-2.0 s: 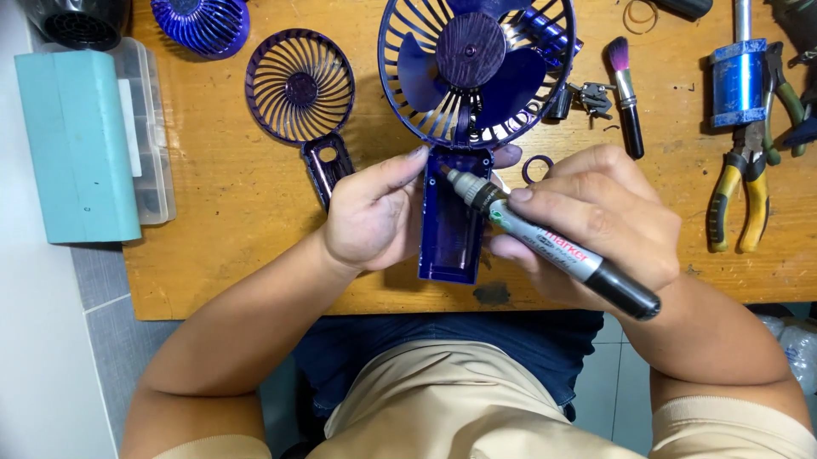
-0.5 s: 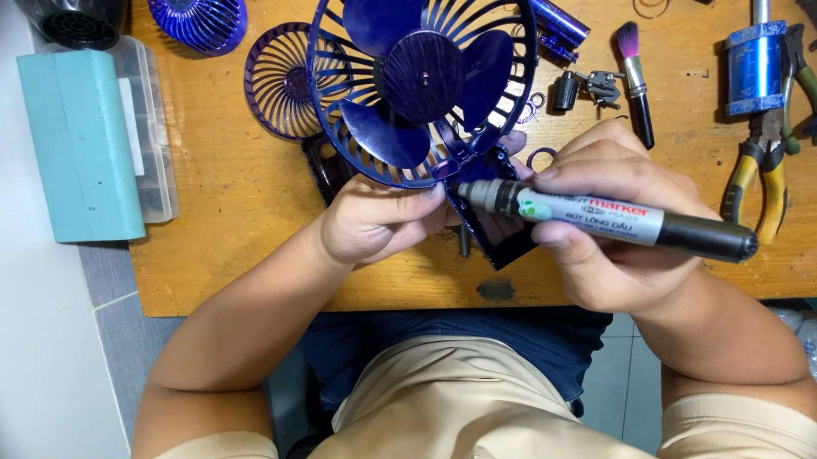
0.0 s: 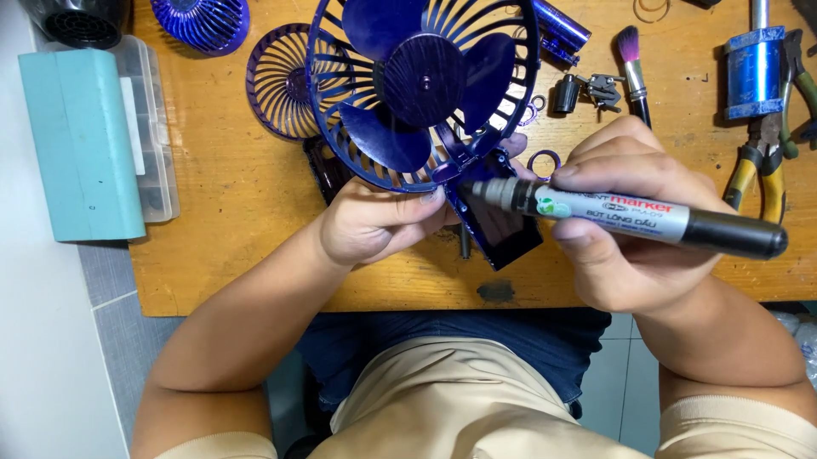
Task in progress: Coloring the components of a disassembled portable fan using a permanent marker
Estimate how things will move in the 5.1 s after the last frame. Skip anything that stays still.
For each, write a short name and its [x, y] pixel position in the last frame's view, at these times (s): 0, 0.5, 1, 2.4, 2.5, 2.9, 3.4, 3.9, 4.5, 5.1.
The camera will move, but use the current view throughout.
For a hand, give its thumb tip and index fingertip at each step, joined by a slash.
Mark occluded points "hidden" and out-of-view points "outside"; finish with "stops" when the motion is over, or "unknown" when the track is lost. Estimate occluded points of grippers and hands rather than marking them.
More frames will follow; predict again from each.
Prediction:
dark blue fan housing with blades and handle: [433, 107] [439, 117] [453, 82] [529, 104] [530, 106] [531, 108] [532, 108] [468, 69] [382, 108] [380, 126]
black and silver permanent marker: [622, 214] [615, 218] [648, 207] [547, 231] [555, 231] [557, 236] [584, 239] [641, 200] [636, 206] [641, 201]
left hand: [443, 197]/[469, 153] [447, 214]/[456, 191] [434, 172]/[494, 139] [437, 139]/[483, 193] [437, 142]/[490, 195] [442, 142]/[492, 200] [442, 143]/[490, 203] [417, 132]/[493, 151] [440, 184]/[466, 140] [445, 190]/[457, 140]
right hand: [560, 224]/[566, 177] [554, 230]/[553, 187] [616, 223]/[606, 183] [503, 245]/[529, 200] [513, 247]/[541, 202] [514, 250]/[542, 201] [534, 247]/[563, 196] [636, 215]/[654, 158] [588, 219]/[618, 178] [580, 219]/[627, 151]

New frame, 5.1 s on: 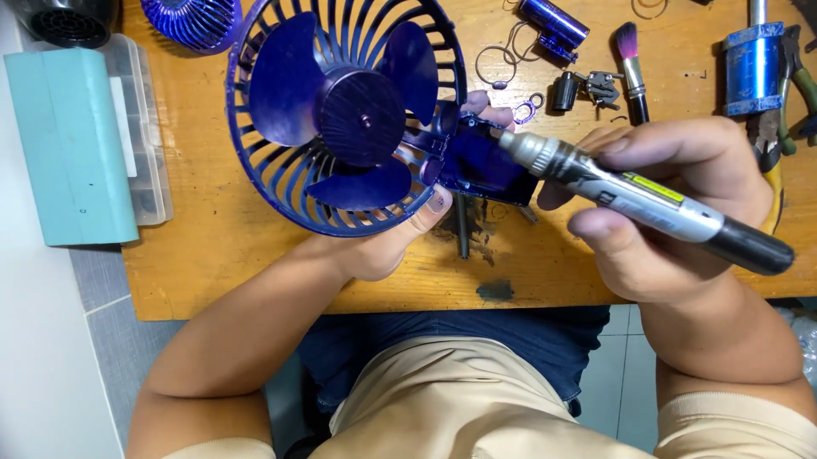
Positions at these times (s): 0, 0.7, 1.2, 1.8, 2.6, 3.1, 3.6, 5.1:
dark blue fan housing with blades and handle: [377, 125] [377, 151] [390, 154] [391, 144] [398, 133] [396, 130] [394, 144] [378, 70]
black and silver permanent marker: [642, 200] [642, 214] [635, 216] [622, 231] [597, 247] [593, 249] [621, 230] [656, 236]
left hand: [444, 189]/[455, 139] [446, 215]/[433, 180] [448, 222]/[430, 165] [457, 209]/[452, 160] [464, 206]/[488, 158] [460, 204]/[482, 170] [453, 219]/[466, 184] [413, 162]/[447, 104]
right hand: [580, 218]/[628, 150] [562, 235]/[576, 161] [548, 226]/[563, 165] [534, 232]/[566, 170] [512, 227]/[553, 197] [508, 245]/[556, 197] [532, 235]/[562, 179] [582, 239]/[603, 179]

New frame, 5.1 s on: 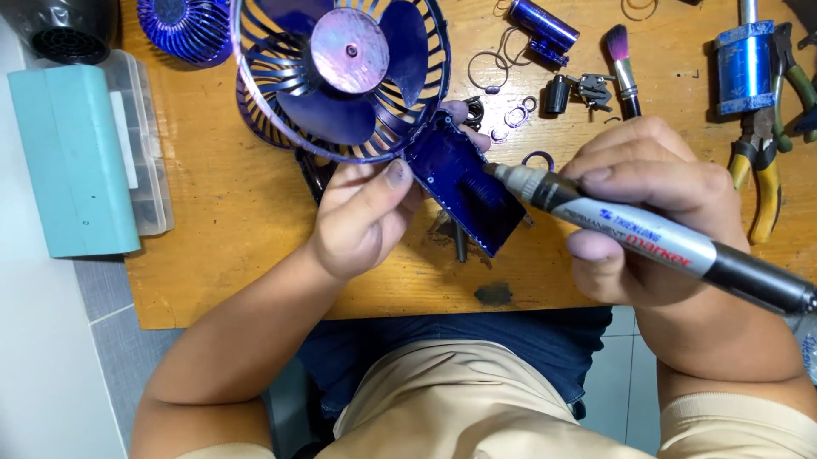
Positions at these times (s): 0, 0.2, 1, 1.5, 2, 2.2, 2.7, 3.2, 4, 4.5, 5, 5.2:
dark blue fan housing with blades and handle: [370, 79] [359, 89] [359, 79] [398, 77] [413, 85] [432, 84] [444, 86] [444, 85] [445, 88] [449, 89] [456, 99] [459, 105]
black and silver permanent marker: [648, 237] [620, 241] [568, 213] [515, 250] [526, 249] [519, 245] [521, 230] [513, 236] [519, 245] [519, 270] [522, 269] [525, 260]
left hand: [407, 169]/[440, 110] [401, 169]/[450, 107] [410, 158]/[423, 110] [381, 141]/[438, 117] [340, 96]/[444, 97] [355, 104]/[401, 49] [373, 102]/[410, 53] [382, 107]/[417, 71] [378, 104]/[436, 64] [385, 105]/[445, 67] [403, 119]/[456, 91] [408, 127]/[457, 97]
right hand: [576, 241]/[595, 181] [555, 239]/[569, 201] [539, 224]/[548, 197] [474, 258]/[471, 216] [477, 246]/[485, 208] [472, 238]/[472, 209] [480, 234]/[484, 184] [468, 240]/[470, 201] [476, 244]/[476, 209] [470, 265]/[476, 231] [469, 263]/[477, 226] [475, 252]/[482, 212]

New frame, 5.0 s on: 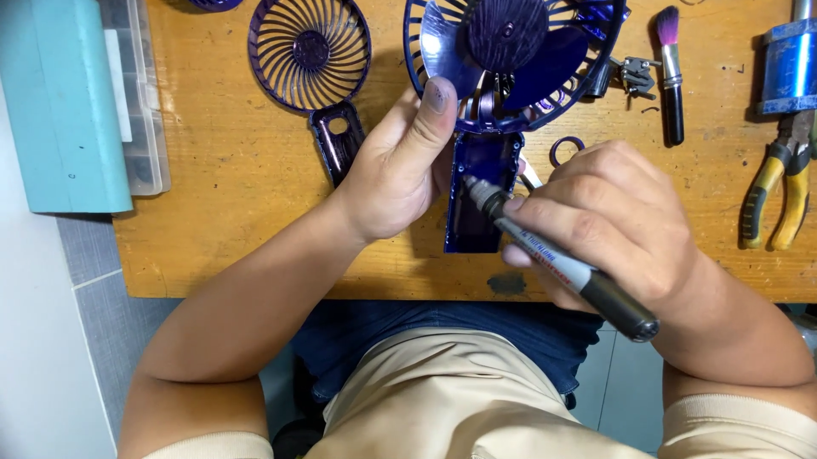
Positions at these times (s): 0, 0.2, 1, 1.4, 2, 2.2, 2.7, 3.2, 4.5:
dark blue fan housing with blades and handle: [500, 68] [505, 74] [483, 68] [449, 56] [469, 60] [470, 64] [479, 66] [468, 53] [465, 28]
black and silver permanent marker: [559, 259] [564, 249] [579, 245] [636, 252] [585, 247] [585, 246] [593, 250] [598, 252] [589, 249]
left hand: [442, 85]/[498, 61] [448, 94]/[499, 67] [420, 65]/[516, 77] [404, 63]/[482, 38] [424, 73]/[500, 63] [426, 77]/[499, 63] [431, 77]/[496, 68] [422, 67]/[500, 62] [424, 77]/[493, 54]
right hand: [501, 248]/[512, 210] [510, 237]/[520, 194] [523, 246]/[527, 198] [566, 234]/[574, 190] [525, 243]/[533, 195] [521, 240]/[532, 196] [534, 244]/[535, 201] [528, 248]/[536, 202] [529, 251]/[530, 202]

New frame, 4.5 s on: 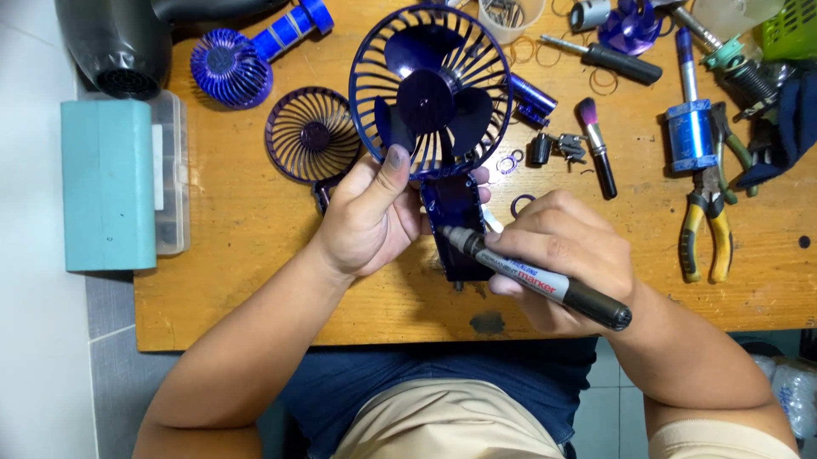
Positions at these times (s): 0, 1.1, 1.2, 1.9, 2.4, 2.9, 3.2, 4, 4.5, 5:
dark blue fan housing with blades and handle: [431, 120] [432, 135] [434, 136] [441, 147] [443, 155] [443, 157] [445, 158] [438, 159] [349, 129] [362, 166]
black and silver permanent marker: [536, 277] [539, 268] [537, 266] [531, 286] [531, 271] [543, 277] [513, 290] [528, 294] [598, 254] [582, 219]
left hand: [403, 154]/[455, 136] [390, 133]/[445, 137] [393, 134]/[433, 134] [402, 139]/[434, 127] [405, 140]/[428, 118] [406, 139]/[415, 115] [412, 139]/[418, 113] [395, 134]/[442, 129] [387, 188]/[389, 184] [410, 218]/[372, 150]
right hand: [491, 281]/[489, 243] [487, 271]/[500, 230] [488, 270]/[499, 231] [487, 294]/[480, 265] [484, 276]/[483, 240] [490, 279]/[495, 243] [499, 297]/[473, 258] [473, 297]/[475, 260] [530, 252]/[551, 209] [526, 217]/[535, 194]

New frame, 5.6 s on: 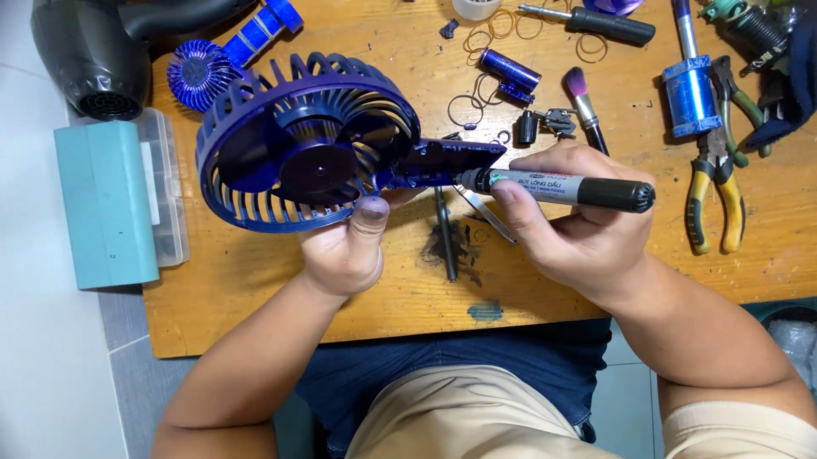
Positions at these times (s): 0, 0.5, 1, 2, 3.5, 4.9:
dark blue fan housing with blades and handle: [325, 153] [321, 150] [287, 142] [345, 159] [351, 184] [347, 187]
black and silver permanent marker: [554, 187] [559, 184] [564, 182] [526, 199] [434, 190] [440, 169]
left hand: [382, 202]/[336, 137] [376, 203]/[326, 138] [362, 196]/[292, 141] [434, 225]/[412, 141] [406, 217]/[361, 194] [402, 228]/[334, 172]
right hand: [500, 185]/[509, 172] [505, 185]/[511, 167] [511, 183]/[517, 165] [481, 207]/[487, 177] [408, 203]/[412, 183] [404, 186]/[420, 167]

